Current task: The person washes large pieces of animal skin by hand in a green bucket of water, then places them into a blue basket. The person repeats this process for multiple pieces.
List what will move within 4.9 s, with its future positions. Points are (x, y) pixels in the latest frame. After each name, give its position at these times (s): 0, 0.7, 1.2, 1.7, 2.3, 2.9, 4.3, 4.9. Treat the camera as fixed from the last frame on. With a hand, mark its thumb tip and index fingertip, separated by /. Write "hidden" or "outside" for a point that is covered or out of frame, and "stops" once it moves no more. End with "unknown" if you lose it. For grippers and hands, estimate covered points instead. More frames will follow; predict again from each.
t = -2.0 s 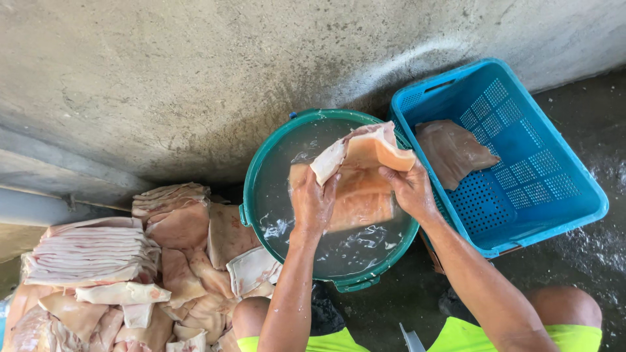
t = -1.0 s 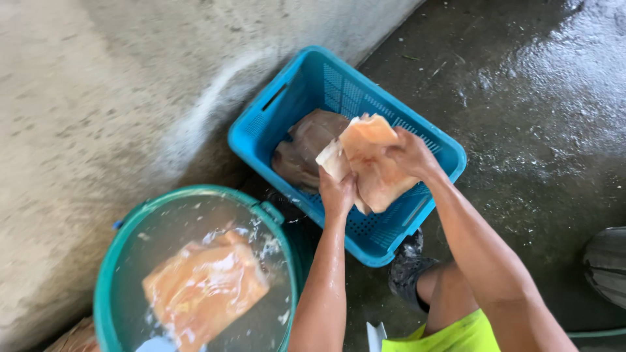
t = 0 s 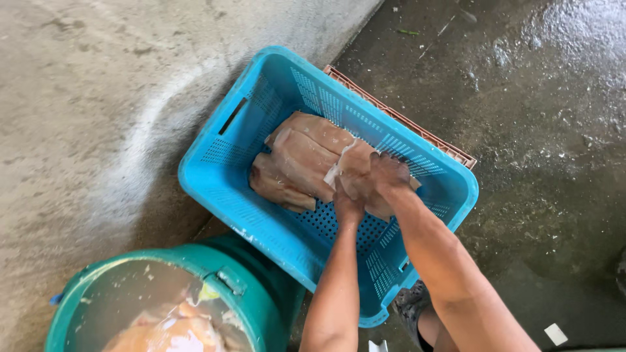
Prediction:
folded pink skin slabs: (367, 178) (359, 196) stops
left hand: (365, 196)/(335, 177) (239, 301)/(184, 281) outside outside outside outside outside outside
right hand: (375, 163)/(376, 155) (199, 305)/(198, 286) outside outside outside outside outside outside

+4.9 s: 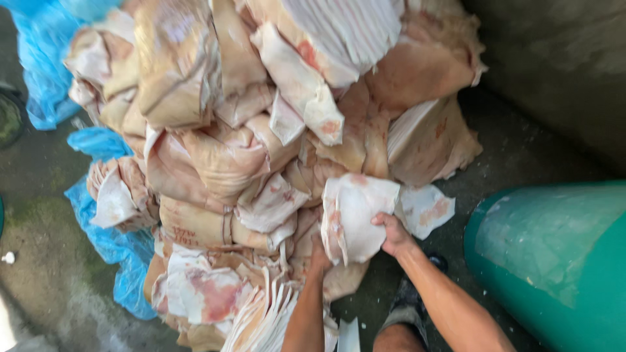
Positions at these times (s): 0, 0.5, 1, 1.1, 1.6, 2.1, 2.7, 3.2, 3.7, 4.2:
stack of white skin squares: (356, 217) (535, 254) outside outside outside hidden hidden hidden hidden hidden
stack of tan skin pieces: (328, 259) (409, 223) hidden hidden outside outside stops
left hand: (346, 244)/(323, 227) (383, 248)/(336, 218) unknown
right hand: (371, 218)/(359, 206) (571, 259)/(518, 217) outside outside outside unknown

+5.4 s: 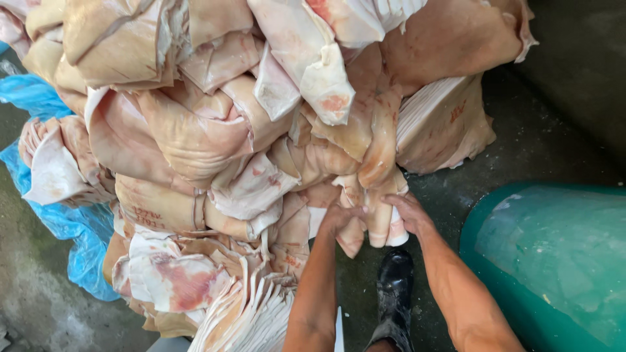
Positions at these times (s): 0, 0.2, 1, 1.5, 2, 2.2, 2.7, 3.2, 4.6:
bunch of ragged skin pieces: (372, 210) (374, 217) hidden outside outside outside outside outside outside
left hand: (365, 209)/(343, 189) (363, 215)/(357, 199) unknown

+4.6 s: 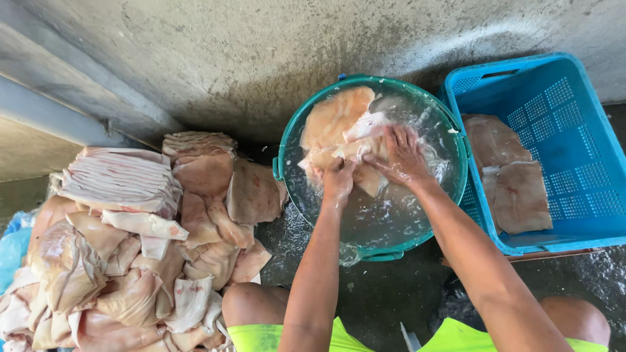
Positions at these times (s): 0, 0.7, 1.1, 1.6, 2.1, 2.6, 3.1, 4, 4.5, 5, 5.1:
bunch of ragged skin pieces: (357, 152) (373, 164) (378, 175) (372, 176) (369, 179) (367, 177) (371, 175) hidden hidden hidden hidden
pale rectangular skin sheet: (377, 129) (396, 147) (390, 148) (390, 146) (390, 146) (390, 146) (390, 146) (395, 144) (403, 142) (364, 150) (361, 151)
small pale skin sheet: hidden (361, 184) (377, 218) (382, 217) (395, 221) (394, 220) (394, 199) (360, 160) (333, 150) (320, 151) (320, 150)
left hand: (353, 158)/(354, 153) (332, 156)/(361, 157) (361, 185)/(363, 177) (344, 164)/(373, 171) (381, 188)/(389, 179) (363, 185)/(383, 181) (365, 182)/(367, 175) (354, 150)/(357, 143) (325, 166)/(325, 160) (332, 163)/(323, 154) (341, 167)/(329, 154)
right hand: (362, 165)/(382, 130) (378, 210)/(378, 192) (366, 188)/(363, 159) (365, 194)/(383, 158) (389, 184)/(387, 184) (388, 196)/(392, 195) (399, 178)/(393, 159) (395, 151)/(412, 135) (408, 130)/(415, 124) (341, 177)/(339, 159) (355, 176)/(353, 149)

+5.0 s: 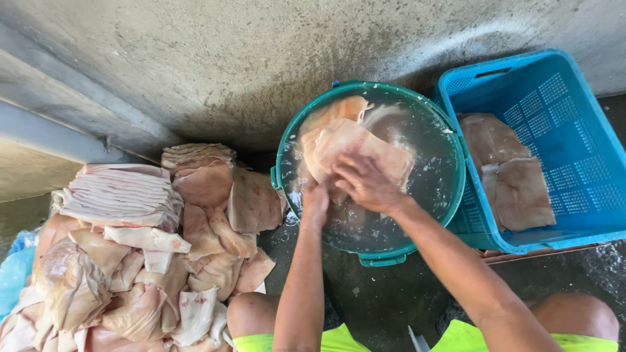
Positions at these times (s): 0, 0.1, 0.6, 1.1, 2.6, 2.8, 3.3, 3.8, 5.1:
pale rectangular skin sheet: (362, 156) (359, 158) (366, 158) (372, 161) (401, 153) (417, 152) (587, 150) (521, 209) (515, 197)
left hand: (330, 171)/(321, 161) (339, 174)/(327, 162) (342, 180)/(329, 168) (341, 184)/(335, 169) (380, 175)/(373, 142) (396, 177)/(387, 136) (554, 183)/(543, 133) (502, 221)/(494, 198) (491, 185)/(484, 139)
right hand: (339, 185)/(337, 166) (353, 183)/(350, 156) (345, 154)/(361, 126) (333, 163)/(331, 140) (409, 177)/(404, 151) (432, 176)/(436, 148) (612, 179)/(624, 160) (553, 218)/(558, 196) (494, 171)/(498, 155)

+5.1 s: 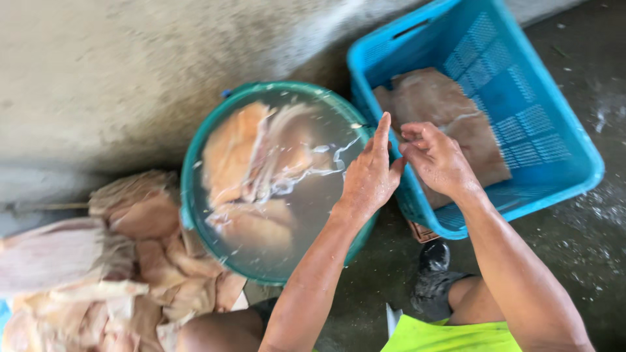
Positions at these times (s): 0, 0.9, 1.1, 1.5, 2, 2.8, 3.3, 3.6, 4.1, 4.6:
red-stamped tan skin sheet: (254, 225) (263, 202) (280, 178) (305, 165) (295, 175) (302, 148) (295, 163) (298, 161) (301, 169) (303, 171)
left hand: (402, 165)/(382, 115) (255, 222)/(212, 190) (253, 203)/(209, 179) (298, 196)/(258, 172) (261, 187)/(252, 177) (263, 183)/(277, 178) (263, 182)/(273, 180) (264, 180)/(281, 184) (263, 184)/(271, 183) (266, 185)/(268, 180)
right hand: (404, 147)/(407, 127) (267, 211)/(268, 192) (290, 151)/(292, 137) (301, 164)/(294, 135) (314, 134)/(322, 113) (303, 120)/(310, 104) (279, 205)/(257, 180) (283, 191)/(261, 175) (300, 134)/(313, 121) (299, 144)/(321, 122)

